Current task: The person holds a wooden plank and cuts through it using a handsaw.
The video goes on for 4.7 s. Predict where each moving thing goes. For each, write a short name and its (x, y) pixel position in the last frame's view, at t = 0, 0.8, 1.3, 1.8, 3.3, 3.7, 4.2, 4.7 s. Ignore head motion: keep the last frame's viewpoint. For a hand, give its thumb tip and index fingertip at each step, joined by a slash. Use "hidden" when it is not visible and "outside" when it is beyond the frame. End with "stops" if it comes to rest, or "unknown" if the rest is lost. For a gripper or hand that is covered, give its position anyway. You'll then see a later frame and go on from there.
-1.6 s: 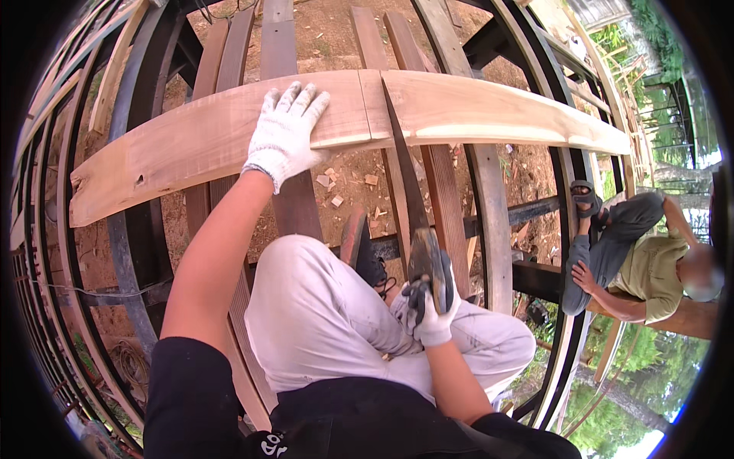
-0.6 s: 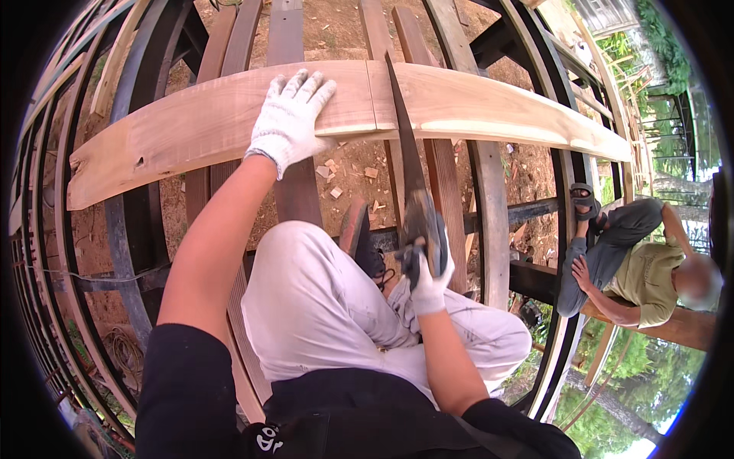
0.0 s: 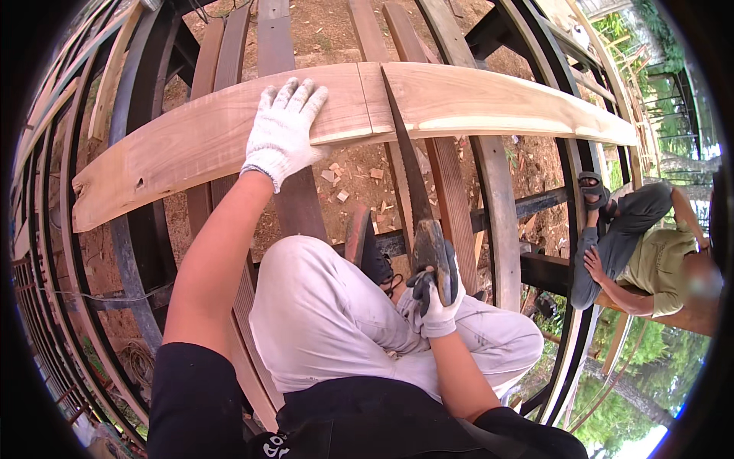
long pale wooden plank: (373, 101) (385, 95) (375, 94) (375, 94) (375, 94) (363, 99) (373, 110) (373, 128)
handsaw with dark handle: (421, 207) (518, 217) (511, 216) (528, 228) (529, 280) (537, 287) stops
left hand: (321, 147)/(318, 88) (360, 93)/(343, 62) (420, 225)/(428, 197) (281, 184)/(274, 162) (202, 200)/(230, 189) (200, 158)/(227, 160) (189, 168)/(207, 163) (182, 185)/(210, 188)
right hand: (423, 269)/(439, 236) (502, 299)/(529, 274) (500, 288)/(520, 263) (513, 285)/(528, 269) (496, 360)/(500, 345) (483, 202)/(479, 186) (404, 128)/(399, 125) (431, 119)/(425, 135)

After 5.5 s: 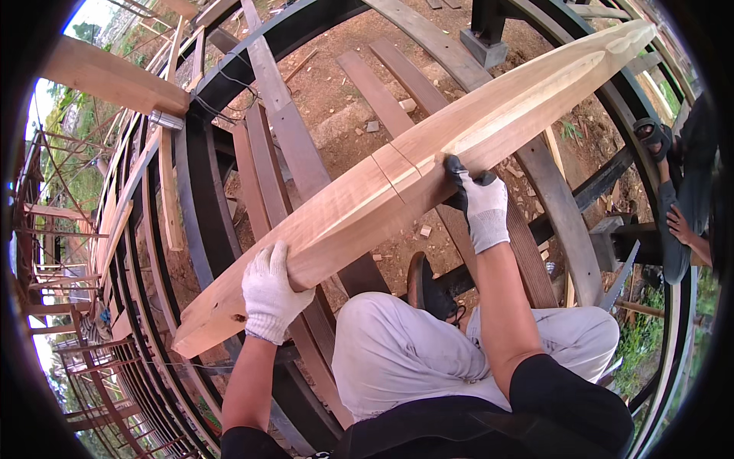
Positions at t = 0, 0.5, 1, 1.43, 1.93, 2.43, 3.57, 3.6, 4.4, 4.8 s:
long pale wooden plank: (399, 184) (380, 152) (391, 141) (447, 96) (388, 144) (398, 144) (387, 138) (389, 139) (387, 143) (386, 135)
handsaw with dark handle: (616, 285) (616, 285) (616, 285) (616, 285) (616, 285) (616, 285) (598, 360) (595, 364) (528, 311) (507, 293)
left hand: (305, 285)/(278, 242) (280, 237)/(257, 195) (277, 227)/(249, 190) (276, 210)/(243, 178) (282, 232)/(246, 195) (291, 235)/(255, 195) (282, 225)/(246, 191) (281, 226)/(244, 191) (286, 234)/(245, 203) (336, 190)/(292, 148)
right hand: (443, 159)/(457, 180) (549, 236)/(551, 212) (580, 366)/(608, 349) (538, 415)/(555, 408) (552, 388)/(571, 380) (477, 285)/(477, 266) (579, 364)/(593, 351) (579, 364)/(595, 350) (533, 346)/(548, 307) (528, 362)/(543, 313)

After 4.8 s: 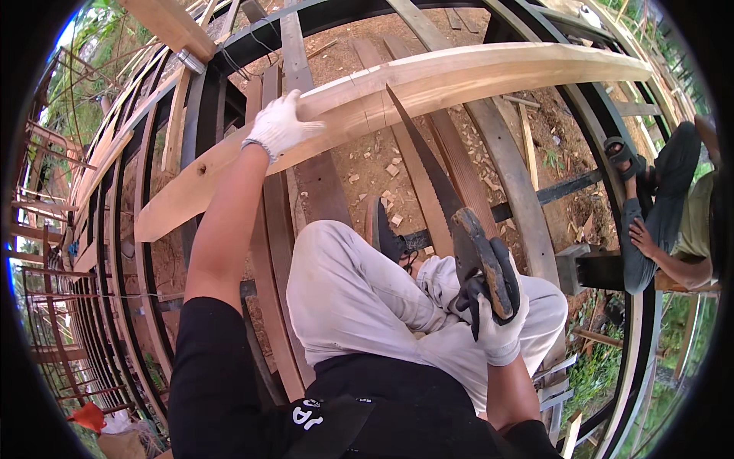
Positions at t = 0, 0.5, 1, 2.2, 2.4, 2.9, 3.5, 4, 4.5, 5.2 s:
long pale wooden plank: (376, 99) (368, 103) (364, 102) (361, 102) (371, 100) (371, 100) (376, 100) (369, 100) (364, 101) (377, 100)
handsaw with dark handle: (452, 207) (413, 156) (408, 153) (407, 154) (389, 88) (397, 106) (393, 91) (396, 117) (404, 143) (390, 90)
left hand: (326, 127)/(300, 90) (343, 119)/(323, 87) (344, 119)/(322, 86) (341, 119)/(318, 87) (352, 118)/(330, 84) (350, 118)/(329, 86) (347, 120)/(325, 87) (349, 119)/(327, 85) (346, 120)/(323, 88) (353, 119)/(331, 86)
right hand: (473, 292)/(489, 246) (440, 225)/(452, 184) (434, 215)/(449, 181) (427, 210)/(436, 173) (396, 127)/(405, 103) (409, 145)/(418, 122) (398, 129)/(399, 117) (408, 152)/(416, 128) (421, 199)/(430, 166) (397, 131)/(406, 108)

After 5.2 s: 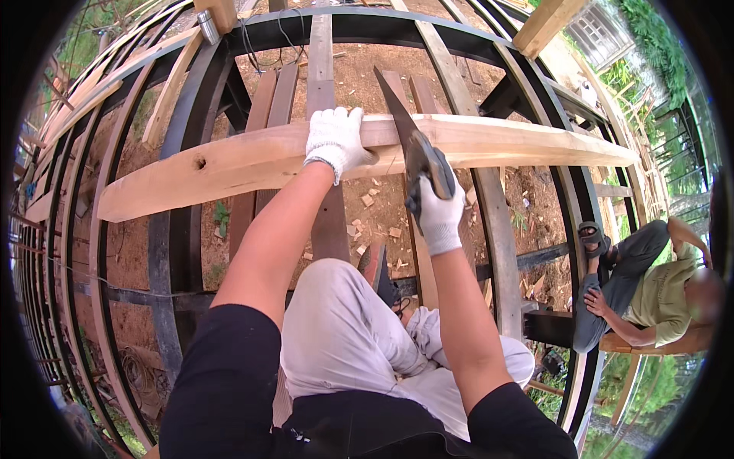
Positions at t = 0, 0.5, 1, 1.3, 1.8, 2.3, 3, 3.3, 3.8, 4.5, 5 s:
long pale wooden plank: (399, 145) (391, 143) (389, 141) (388, 142) (386, 144) (396, 142) (380, 141) (399, 139) (402, 135) (399, 132) (382, 142)
handsaw with dark handle: (413, 138) (410, 146) (414, 186) (409, 180) (403, 147) (405, 128) (415, 224) (405, 163) (392, 138) (390, 138) (383, 142)
left hand: (371, 157)/(356, 114) (369, 156)/(354, 113) (365, 154)/(350, 113) (358, 156)/(343, 115) (360, 156)/(347, 117) (365, 151)/(353, 112) (351, 154)/(338, 113) (355, 155)/(343, 116) (350, 155)/(342, 107) (350, 153)/(341, 106) (348, 162)/(335, 115)
right hand: (417, 185)/(429, 163) (420, 199)/(433, 175) (424, 244)/(439, 215) (417, 236)/(430, 212) (413, 202)/(427, 179) (414, 182)/(426, 160) (424, 281)/(440, 250) (397, 204)/(417, 175) (385, 166)/(405, 140) (380, 169)/(401, 144) (378, 175)/(397, 148)

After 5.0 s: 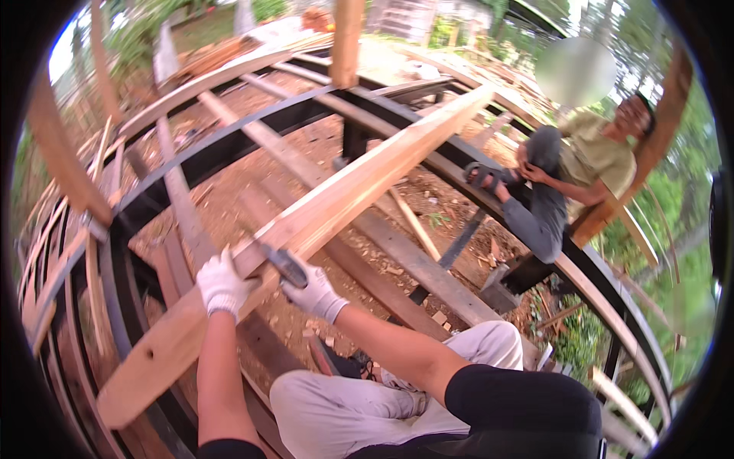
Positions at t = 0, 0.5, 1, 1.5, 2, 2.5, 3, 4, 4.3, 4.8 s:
long pale wooden plank: (273, 250) (272, 250) (275, 246) (275, 248) (274, 249) (281, 243) (282, 241) (271, 248) (279, 244) (285, 240)
handsaw with dark handle: (270, 252) (335, 293) (348, 296) (325, 275) (295, 253) (285, 231) (285, 232) (349, 307) (276, 229) (292, 234)
left hand: (258, 282)/(227, 250) (260, 273)/(231, 247) (262, 270)/(234, 245) (263, 270)/(236, 247) (261, 268)/(236, 247) (266, 266)/(240, 243) (269, 263)/(241, 238) (258, 269)/(231, 246) (264, 267)/(237, 244) (267, 265)/(242, 244)
right hand: (281, 281)/(284, 249) (368, 322)/(362, 301) (381, 331)/(376, 313) (356, 308)/(353, 286) (328, 289)/(327, 264) (312, 269)/(311, 245) (316, 266)/(315, 245) (383, 340)/(379, 326) (299, 260)/(299, 241) (317, 272)/(316, 248)

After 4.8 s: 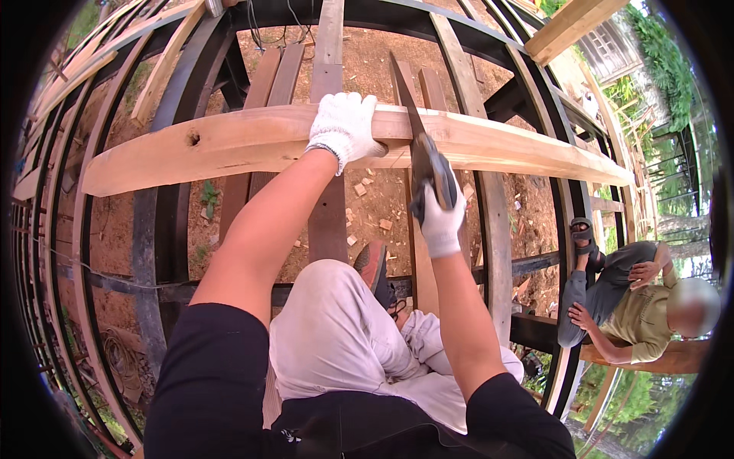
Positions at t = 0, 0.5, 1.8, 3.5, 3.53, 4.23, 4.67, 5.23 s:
long pale wooden plank: (409, 138) (395, 135) (404, 135) (391, 139) (395, 140) (409, 144) (396, 140) (392, 140)
handsaw with dark handle: (420, 138) (421, 199) (416, 144) (423, 236) (421, 207) (417, 138) (432, 247) (427, 247)
left hand: (374, 146)/(362, 109) (371, 147)/(359, 104) (376, 146)/(362, 106) (367, 152)/(352, 110) (368, 152)/(354, 110) (381, 151)/(367, 108) (371, 151)/(356, 110) (362, 151)/(346, 108)
right hand: (418, 190)/(430, 166) (430, 250)/(443, 221) (419, 196)/(432, 171) (430, 283)/(444, 250) (427, 263)/(441, 230) (418, 180)/(430, 160) (438, 298)/(453, 273) (432, 304)/(441, 278)

